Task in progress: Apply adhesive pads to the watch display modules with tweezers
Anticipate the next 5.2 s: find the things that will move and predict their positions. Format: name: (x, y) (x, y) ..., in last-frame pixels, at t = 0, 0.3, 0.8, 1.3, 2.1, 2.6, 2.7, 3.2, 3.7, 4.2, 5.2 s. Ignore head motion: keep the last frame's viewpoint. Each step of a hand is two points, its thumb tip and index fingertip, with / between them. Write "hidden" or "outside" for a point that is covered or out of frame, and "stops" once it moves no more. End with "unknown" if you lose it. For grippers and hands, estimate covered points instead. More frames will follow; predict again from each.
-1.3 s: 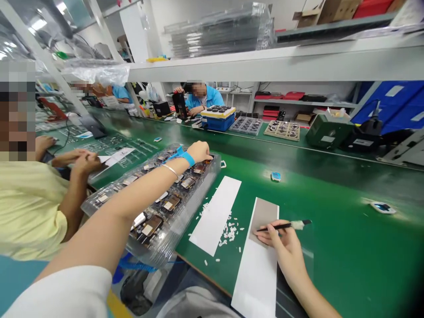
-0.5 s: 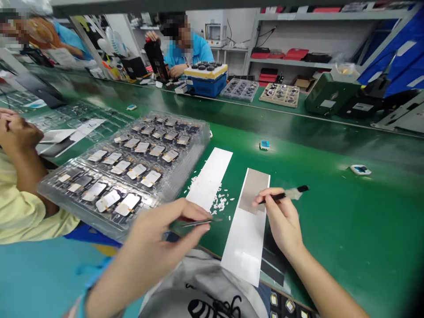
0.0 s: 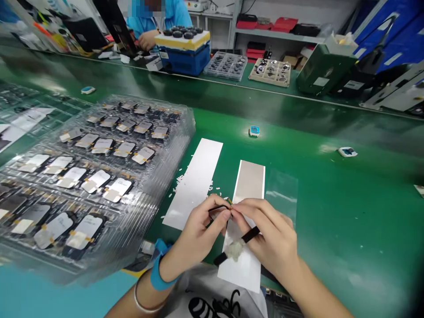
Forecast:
black tweezers with taped handle: (237, 246) (237, 241) (246, 196) (258, 199) (259, 208) (293, 194) (315, 200) (295, 207) (326, 236) (325, 233) (316, 235)
watch display module: (219, 211) (220, 211) (217, 210) (219, 209) (221, 209) (228, 215) (239, 223) (251, 238) (243, 216) stops
beige adhesive pad: hidden hidden hidden hidden hidden hidden hidden (253, 207) (257, 219) (260, 216) (248, 219)
left hand: (231, 208)/(232, 213) (231, 209)/(232, 211) (221, 204)/(221, 211) (222, 204)/(220, 211) (224, 207)/(222, 210) (232, 214)/(232, 218) (241, 224)/(243, 225) (249, 237)/(253, 241) (249, 213)/(246, 216) (250, 217)/(247, 214) (245, 210)/(248, 214)
right hand: (238, 212)/(233, 209) (244, 212)/(233, 204) (231, 197)/(231, 201) (227, 206)/(229, 214) (230, 206)/(231, 215) (275, 193)/(260, 204) (290, 195)/(275, 203) (266, 203)/(268, 206) (290, 223)/(303, 227) (292, 220)/(303, 223) (277, 221)/(290, 225)

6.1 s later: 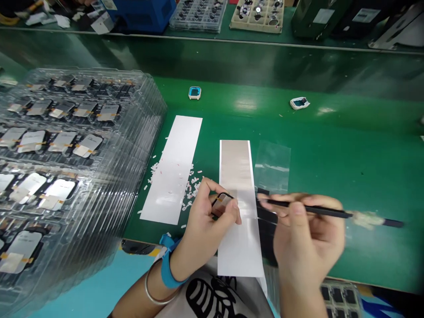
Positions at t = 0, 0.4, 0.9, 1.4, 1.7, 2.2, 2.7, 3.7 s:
black tweezers with taped handle: (328, 212) (333, 198) (326, 193) (396, 232) (361, 253) (350, 247) (352, 255) (375, 204)
watch display module: (223, 203) (264, 215) (266, 216) (257, 213) (255, 209) (255, 207) (257, 206) (171, 287)
black adhesive pad: hidden (276, 195) (276, 195) (280, 207) (263, 212) (259, 208) (260, 207) hidden
left hand: (239, 197)/(224, 200) (268, 220)/(270, 217) (268, 220)/(273, 209) (263, 214)/(275, 199) (256, 212)/(272, 184) (259, 214)/(269, 179) (256, 212)/(269, 180) (160, 290)/(185, 256)
right hand: (290, 200)/(302, 202) (292, 192)/(297, 193) (289, 187)/(294, 190) (316, 207)/(335, 212) (293, 226)/(317, 233) (288, 223)/(307, 227) (284, 224)/(307, 230) (318, 193)/(338, 190)

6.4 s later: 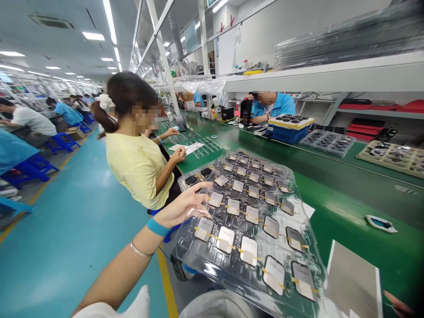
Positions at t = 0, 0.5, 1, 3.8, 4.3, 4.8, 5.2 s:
black tweezers with taped handle: hidden hidden outside outside outside (354, 310) (315, 293)
clear tray of silver-backed modules: (248, 221) (236, 196) (262, 174) (299, 170) stops
watch display module: hidden hidden hidden (225, 209) (224, 217) (302, 259) (299, 251)
left hand: (204, 199)/(212, 183) (204, 207)/(198, 187) (255, 207)/(237, 187) (235, 211)/(233, 198) (224, 218)/(219, 218) (311, 271)/(310, 276) (302, 260)/(305, 261)

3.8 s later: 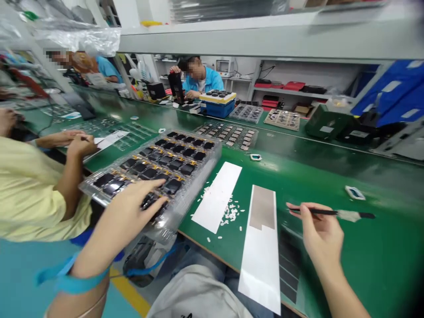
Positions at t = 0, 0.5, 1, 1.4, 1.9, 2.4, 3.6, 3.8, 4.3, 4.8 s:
black tweezers with taped handle: (330, 213) (310, 210) (257, 228) (238, 231) (240, 223) (254, 207) (253, 211) (257, 202) (298, 225) (303, 224)
watch display module: (151, 200) (151, 209) (227, 211) (227, 205) (225, 206) (225, 205) (226, 205) (226, 207) (260, 244) (258, 232)
left hand: (163, 197)/(161, 184) (154, 209)/(148, 212) (234, 216)/(234, 220) (231, 210)/(233, 210) (229, 209)/(232, 211) (229, 209)/(229, 209) (230, 210)/(228, 211) (230, 211)/(229, 212) (259, 249)/(264, 255) (257, 237)/(261, 238)
right hand: (302, 205)/(303, 205) (294, 208)/(297, 206) (246, 211)/(244, 207) (239, 212)/(235, 206) (242, 205)/(239, 205) (233, 204)/(232, 214) (231, 208)/(232, 213) (241, 204)/(241, 212) (273, 220)/(275, 223) (283, 220)/(287, 223)

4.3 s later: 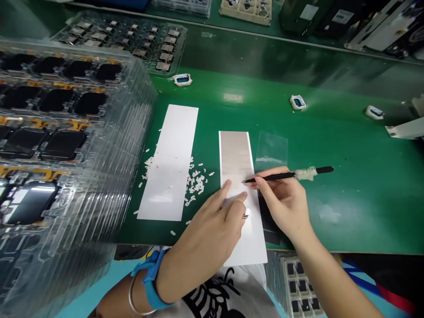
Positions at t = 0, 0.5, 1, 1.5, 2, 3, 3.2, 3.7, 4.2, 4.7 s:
black tweezers with taped handle: (288, 175) (297, 174) (315, 200) (307, 205) (296, 205) (338, 178) (327, 178) (324, 178) (353, 242) (335, 243)
watch display module: (243, 216) (237, 206) (219, 197) (217, 196) (220, 195) (249, 206) (258, 208) (258, 209) (245, 202) (246, 199)
beige adhesive pad: (239, 183) (243, 182) (235, 192) (232, 192) (225, 197) hidden hidden hidden hidden hidden
black adhesive pad: hidden hidden hidden hidden hidden (277, 184) (277, 184) (276, 184) (256, 206) (250, 202)
left hand: (241, 219)/(248, 222) (237, 208)/(242, 206) (230, 195)/(223, 192) (226, 193)/(221, 190) (217, 192)/(222, 189) (255, 209)/(255, 208) (263, 210)/(262, 210) (259, 210)/(260, 211) (251, 204)/(263, 186) (251, 207)/(262, 173)
right hand: (255, 177)/(256, 178) (268, 175)/(274, 175) (274, 191)/(287, 193) (270, 193)/(282, 197) (259, 195)/(272, 199) (301, 176)/(310, 176) (292, 177)/(300, 177) (293, 176)/(301, 177) (288, 219)/(317, 226) (275, 218)/(303, 224)

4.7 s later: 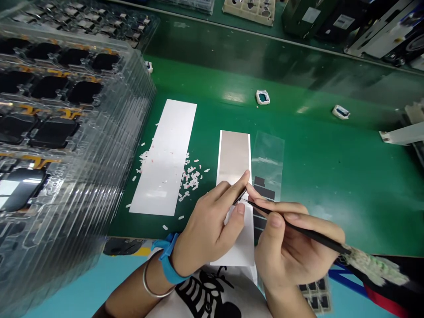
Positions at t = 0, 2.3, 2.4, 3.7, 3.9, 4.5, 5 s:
black tweezers with taped handle: (321, 239) hidden (274, 228) (246, 177) (246, 182) (294, 178) (270, 178)
watch display module: (239, 196) outside stops
watch display module: hidden (118, 258) (169, 214) (190, 189) (192, 190) (218, 206) (230, 211)
left hand: (243, 203)/(255, 171) (118, 249)/(131, 246) (182, 213)/(188, 214) (199, 185)/(198, 187) (199, 187)/(200, 187) (220, 206)/(224, 204) (224, 214)/(234, 212)

